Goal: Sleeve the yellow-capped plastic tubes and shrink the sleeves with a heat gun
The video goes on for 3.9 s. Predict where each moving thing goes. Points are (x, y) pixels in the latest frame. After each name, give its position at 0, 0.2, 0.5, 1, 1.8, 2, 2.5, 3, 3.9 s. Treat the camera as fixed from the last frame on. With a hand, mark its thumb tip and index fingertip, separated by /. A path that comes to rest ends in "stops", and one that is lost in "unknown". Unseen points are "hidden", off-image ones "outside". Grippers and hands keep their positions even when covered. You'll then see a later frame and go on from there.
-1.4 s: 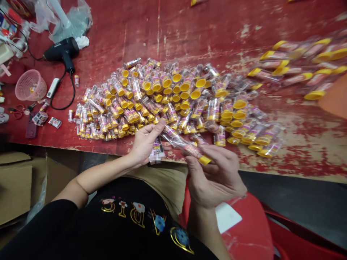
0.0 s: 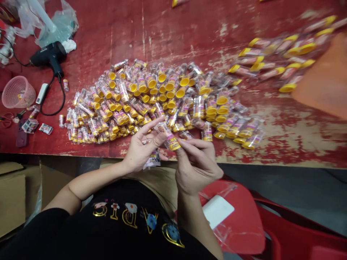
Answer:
stack of printed shrink sleeves: (152, 157) (151, 154) (143, 161) (148, 142) (140, 146) (140, 145) (140, 144) (144, 148) (150, 160)
yellow-capped plastic tube: (169, 137) (197, 112) hidden hidden hidden hidden hidden hidden hidden
yellow-capped plastic tube: hidden hidden hidden (195, 120) (173, 135) (170, 139) (171, 149) (176, 149) (173, 143)
left hand: (171, 132)/(165, 119) (165, 127)/(166, 126) (159, 139)/(156, 130) (158, 112)/(152, 120) (151, 121)/(139, 115) (146, 116)/(137, 115) (149, 116)/(139, 109) (154, 117)/(148, 116) (176, 139)/(167, 124)
right hand: (175, 144)/(179, 139) (201, 120)/(204, 115) (254, 73)/(244, 72) (178, 121)/(181, 116) (154, 127)/(160, 130) (174, 128)/(164, 126) (162, 151)/(166, 141) (167, 152)/(173, 142) (179, 154)/(184, 146)

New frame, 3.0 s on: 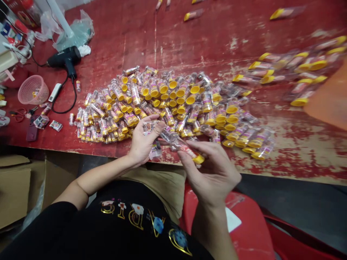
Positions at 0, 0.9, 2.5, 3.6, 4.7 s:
stack of printed shrink sleeves: (155, 149) (162, 160) (160, 149) (159, 163) (163, 165)
yellow-capped plastic tube: (189, 151) (186, 144) hidden hidden hidden
yellow-capped plastic tube: hidden hidden (281, 85) (204, 146) (182, 139)
left hand: (168, 119)/(160, 118) (191, 139)/(181, 126) (167, 111)/(172, 117) (177, 127)/(169, 132) (191, 141)/(181, 122)
right hand: (178, 153)/(186, 143) (191, 156)/(198, 148) (234, 97)/(237, 95) (188, 149)/(214, 138) (187, 148)/(195, 138)

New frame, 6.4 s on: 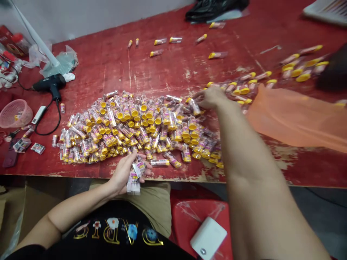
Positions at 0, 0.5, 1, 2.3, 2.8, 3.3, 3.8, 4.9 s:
yellow-capped plastic tube: hidden (168, 158) hidden (150, 164) (174, 142) hidden hidden hidden
yellow-capped plastic tube: hidden hidden hidden hidden hidden hidden (179, 143) (166, 175)
left hand: (141, 149)/(144, 157) (145, 145)/(145, 147) (131, 146)/(132, 152) (146, 158)/(142, 143) (141, 151)/(140, 144) (142, 149)/(143, 151) (140, 138)/(144, 147) (136, 151)/(136, 158)
right hand: (193, 87)/(194, 92) (146, 154)/(151, 153) unknown

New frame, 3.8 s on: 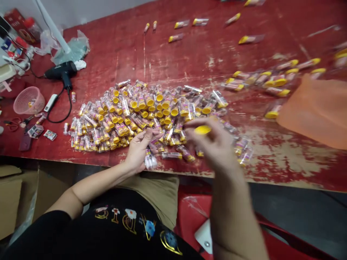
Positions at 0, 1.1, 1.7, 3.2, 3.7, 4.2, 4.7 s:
stack of printed shrink sleeves: (150, 159) (144, 168) (145, 167) (145, 168) (148, 176) (152, 178) (156, 176)
yellow-capped plastic tube: (201, 132) (188, 163) (170, 161) (170, 163) (169, 157) (171, 156) (173, 152)
left hand: (158, 125)/(159, 136) (154, 137)/(150, 147) (160, 141)/(154, 139) (162, 143)/(158, 142) (173, 159)/(175, 153) (180, 169)/(181, 158) (182, 163)/(182, 156)
right hand: (170, 138)/(173, 129) (182, 169)/(201, 163) (173, 172)/(174, 166) (173, 173)/(179, 166) (170, 167)/(181, 157) (174, 163)/(186, 163) (178, 159)/(188, 159)

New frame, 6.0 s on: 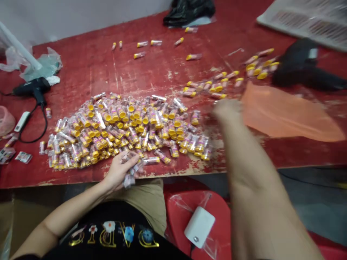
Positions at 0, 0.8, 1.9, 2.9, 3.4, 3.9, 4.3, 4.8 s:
stack of printed shrink sleeves: (131, 176) (114, 160) (120, 176) (135, 178) (138, 173) (135, 160) (129, 168) (120, 176)
yellow-capped plastic tube: hidden (142, 159) (141, 172) (152, 160) (216, 119) (206, 121) stops
yellow-capped plastic tube: (218, 95) (218, 95) (218, 95) (218, 95) (218, 95) (220, 94) (154, 159) (149, 172)
left hand: (145, 154)/(139, 156) (125, 148)/(125, 148) (133, 161)/(133, 150) (157, 166)/(149, 159) (148, 155)/(144, 145) (148, 136)/(143, 142) (136, 147)/(133, 151) (126, 150)/(126, 149)

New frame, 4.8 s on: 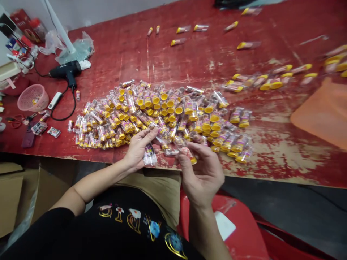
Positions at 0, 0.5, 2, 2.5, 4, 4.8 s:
stack of printed shrink sleeves: (150, 155) (152, 158) (171, 156) (170, 157) (155, 153) (162, 140)
yellow-capped plastic tube: (186, 153) (175, 148) (193, 141) (192, 141) (259, 116) hidden
left hand: (163, 129)/(156, 132) (172, 135)/(164, 135) (201, 148)/(183, 123) (199, 149)/(182, 123) (168, 138)/(163, 129) (174, 116)/(169, 122)
right hand: (177, 154)/(187, 146) (177, 161)/(183, 142) (192, 154)/(208, 145) (192, 152)/(203, 145) (266, 111)/(271, 112) (229, 91)/(229, 91)

